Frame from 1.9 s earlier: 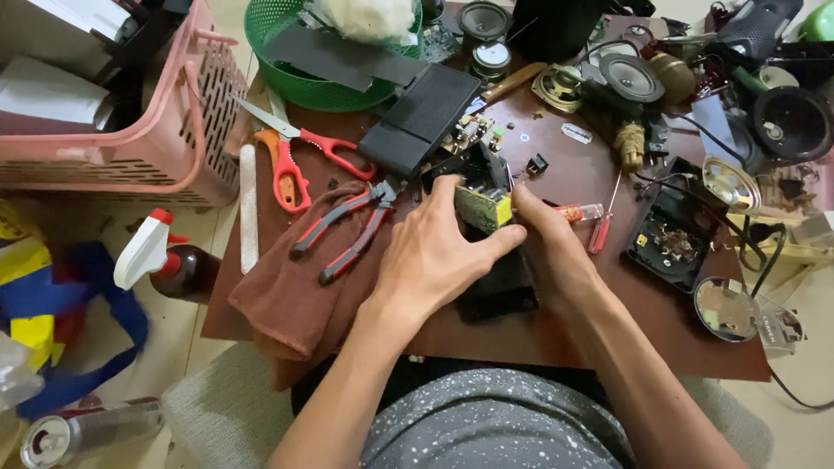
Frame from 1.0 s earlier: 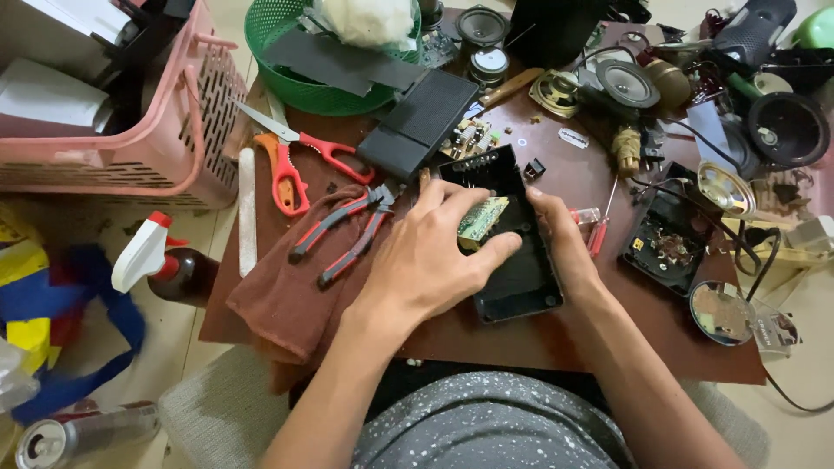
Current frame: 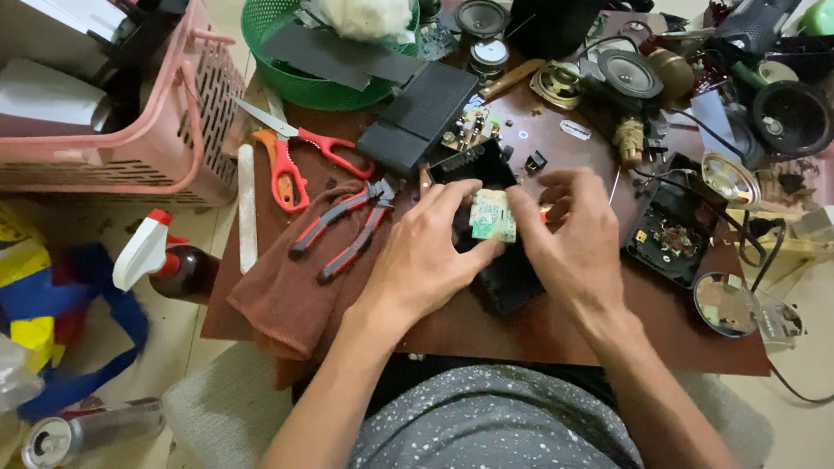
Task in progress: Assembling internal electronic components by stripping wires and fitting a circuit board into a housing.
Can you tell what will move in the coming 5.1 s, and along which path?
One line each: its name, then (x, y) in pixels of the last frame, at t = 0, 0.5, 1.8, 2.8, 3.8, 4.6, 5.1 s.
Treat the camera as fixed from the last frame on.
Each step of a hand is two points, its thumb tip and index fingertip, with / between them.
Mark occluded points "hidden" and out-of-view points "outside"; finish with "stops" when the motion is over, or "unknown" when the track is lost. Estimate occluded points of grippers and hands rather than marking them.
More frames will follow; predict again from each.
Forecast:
black plastic housing: (495, 241) (479, 218) (484, 227) (500, 229) (501, 210) (505, 210) (515, 218)
small green circuit board: (493, 216) (494, 206) (486, 187) (504, 192) (519, 191) (522, 169) (521, 169)
left hand: (496, 238)/(482, 181) (484, 256)/(436, 166) (461, 245)/(436, 176) (466, 210)/(442, 163) (482, 213)/(482, 137) (483, 206)/(489, 194) (487, 216)/(501, 208)
right hand: (508, 191)/(541, 180) (474, 228)/(522, 190) (507, 202)/(494, 157) (501, 192)/(509, 167) (511, 187)/(506, 153) (516, 159)/(503, 174) (522, 153)/(516, 173)

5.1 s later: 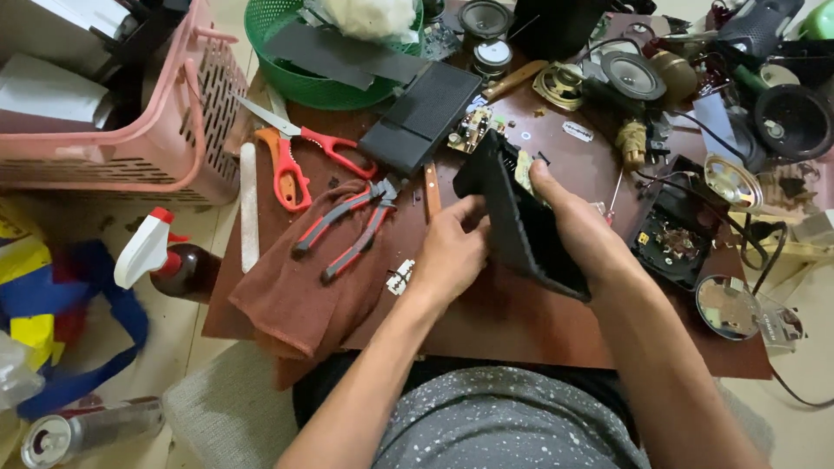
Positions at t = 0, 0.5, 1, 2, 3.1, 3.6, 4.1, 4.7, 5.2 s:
black plastic housing: (519, 219) (514, 219) (514, 225) (529, 224) (483, 212) (517, 228) (503, 232) (518, 242) (515, 249)
small green circuit board: (525, 171) (516, 172) (511, 180) hidden (509, 186) (507, 185) (510, 190) (504, 199) (508, 202)
left hand: (491, 218)/(504, 209) (466, 229)/(483, 220) (476, 233)/(481, 234) (492, 201)/(493, 196) (461, 200)/(470, 187) (471, 238)/(488, 231) (474, 233)/(481, 220) (454, 214)/(452, 208) (510, 226)/(499, 168)
right hand: (527, 155)/(520, 174) (517, 153)/(517, 177) (515, 162)/(525, 189) (519, 194)/(509, 179) (527, 200)/(510, 167) (535, 178)/(531, 152) (541, 190)/(527, 169) (534, 186)/(530, 173) (526, 185)/(527, 171)

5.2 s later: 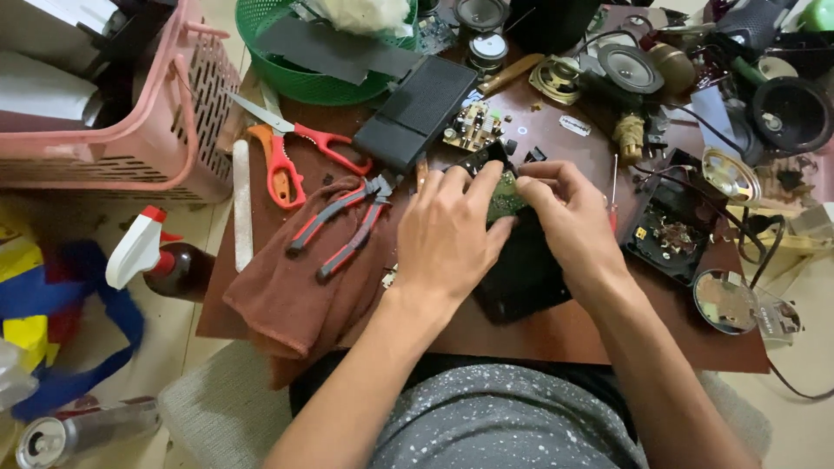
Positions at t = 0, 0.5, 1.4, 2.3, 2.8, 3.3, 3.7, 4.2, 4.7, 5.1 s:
black plastic housing: (511, 245) (508, 248) (508, 246) (494, 249) (489, 250) stops
left hand: (506, 222)/(495, 163) (508, 227)/(493, 191) (486, 185)/(477, 185) (471, 200)/(456, 151) (482, 197)/(464, 153) (476, 190)/(458, 157) (497, 227)/(495, 201) (488, 233)/(490, 190) (480, 232)/(493, 190) (494, 228)/(488, 173)
right hand: (522, 181)/(523, 167) (523, 189)/(518, 182) (524, 184)/(521, 188) (511, 195)/(529, 172) (513, 191)/(534, 171) (510, 193)/(521, 161) (518, 172)/(498, 161) (527, 168)/(510, 159) (509, 176)/(504, 161) (506, 176)/(506, 165)

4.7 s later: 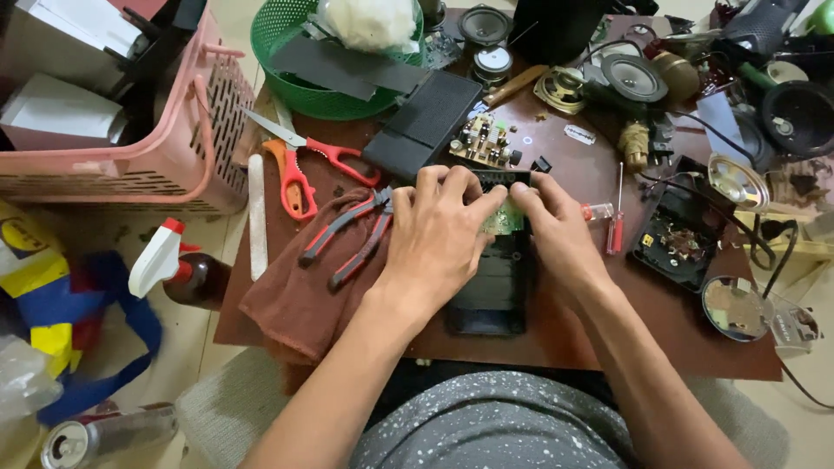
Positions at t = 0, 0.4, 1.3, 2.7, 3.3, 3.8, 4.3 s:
black plastic housing: (493, 255) (490, 255) (485, 220) (511, 232) stops
left hand: (486, 240)/(498, 199) (499, 236)/(492, 182) (455, 203)/(479, 193) (490, 219)/(490, 199) (489, 195)/(489, 186) (487, 201)/(494, 193) (483, 198)/(489, 196)
right hand: (513, 185)/(508, 170) (511, 185)/(510, 173) (504, 200)/(511, 178) (501, 204)/(502, 194) (497, 203)/(495, 197) (500, 195)/(499, 185) (524, 194)/(519, 195)

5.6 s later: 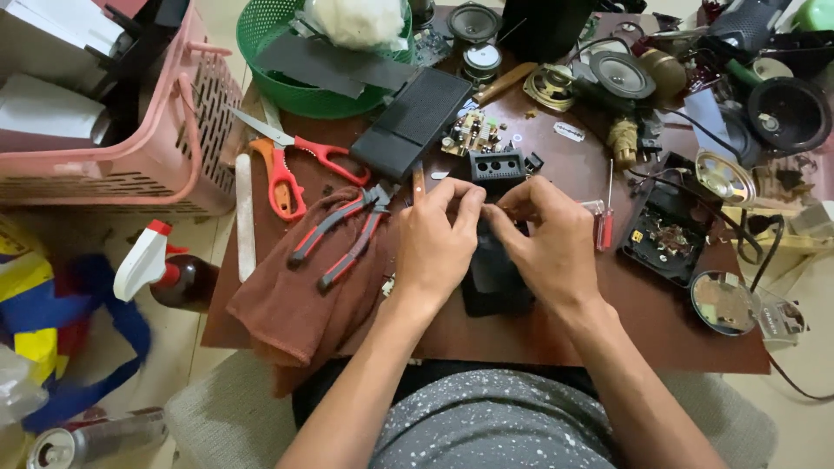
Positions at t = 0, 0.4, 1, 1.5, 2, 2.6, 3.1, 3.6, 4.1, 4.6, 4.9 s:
small brass-coloured speaker: (550, 87) (550, 87) (550, 87) (550, 87) (553, 96) (545, 128) (537, 126) (627, 90) (482, 74) (472, 90) (472, 90)
black-handled soldering iron: hidden hidden hidden (602, 99) (608, 108) (596, 137) (572, 137) (658, 128) (520, 101) (513, 134) (513, 134)
black power cable: (701, 129) (701, 129) (701, 129) (701, 129) (704, 125) (700, 116) (700, 116) (700, 116) (700, 116) (675, 115) (692, 123)
short thin wire: (486, 202) (491, 203) (460, 181) hidden hidden hidden hidden hidden hidden hidden hidden
left hand: (473, 189)/(479, 197) (473, 193)/(478, 205) (472, 182)/(472, 196) (469, 179)/(480, 203) (472, 179)/(472, 192) (535, 205)/(539, 218) (486, 196)/(492, 214) (483, 194)/(491, 212) (477, 194)/(483, 206) (475, 193)/(483, 206) (491, 209)/(488, 207)
right hand: (485, 210)/(499, 205) (520, 189)/(518, 197) (581, 181)/(587, 172) (627, 179)/(632, 168) (634, 173)/(624, 165) (598, 174)/(621, 177) (568, 155)/(575, 128) (642, 132)/(664, 106) (507, 108)/(518, 75) (541, 134)/(535, 118) (583, 106)/(586, 96)

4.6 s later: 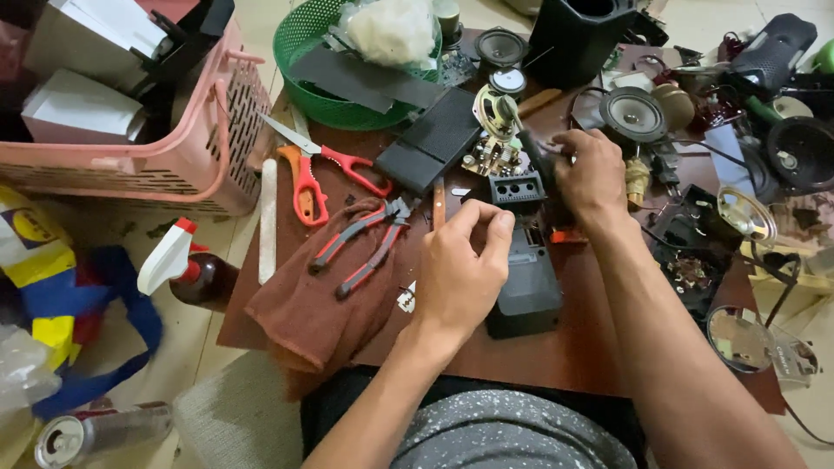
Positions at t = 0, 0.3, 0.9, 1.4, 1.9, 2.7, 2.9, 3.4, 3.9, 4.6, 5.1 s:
black plastic housing: (523, 258) (523, 258) (523, 258) (523, 258) (523, 258) (514, 249) (518, 249) (518, 220) (493, 170) (492, 181) (492, 181)
black power cable: (697, 147) (717, 157) (721, 175) (713, 174) stops
twine-wrapped tool: (636, 181) (636, 181) (636, 181) (636, 181) (636, 181) (651, 206) (654, 205) (643, 200) stops
left hand: (500, 213)/(507, 225) (514, 229)/(510, 227) (510, 217)/(522, 203) (513, 212)/(515, 207) (543, 235)/(540, 230) (513, 274)/(462, 222) (510, 268)/(462, 219) (503, 241)/(482, 209) (474, 187)/(437, 164) (437, 246)/(436, 240) (344, 163)/(325, 165)
right hand: (561, 157)/(555, 141) (608, 134)/(611, 124) (527, 209)/(532, 203) (522, 225)/(520, 217) (576, 218)/(567, 240) (578, 221)/(545, 231) (579, 219)/(551, 233) (577, 222)/(549, 232) (546, 232)/(524, 235) (549, 232)/(545, 234) (549, 231)/(548, 234)

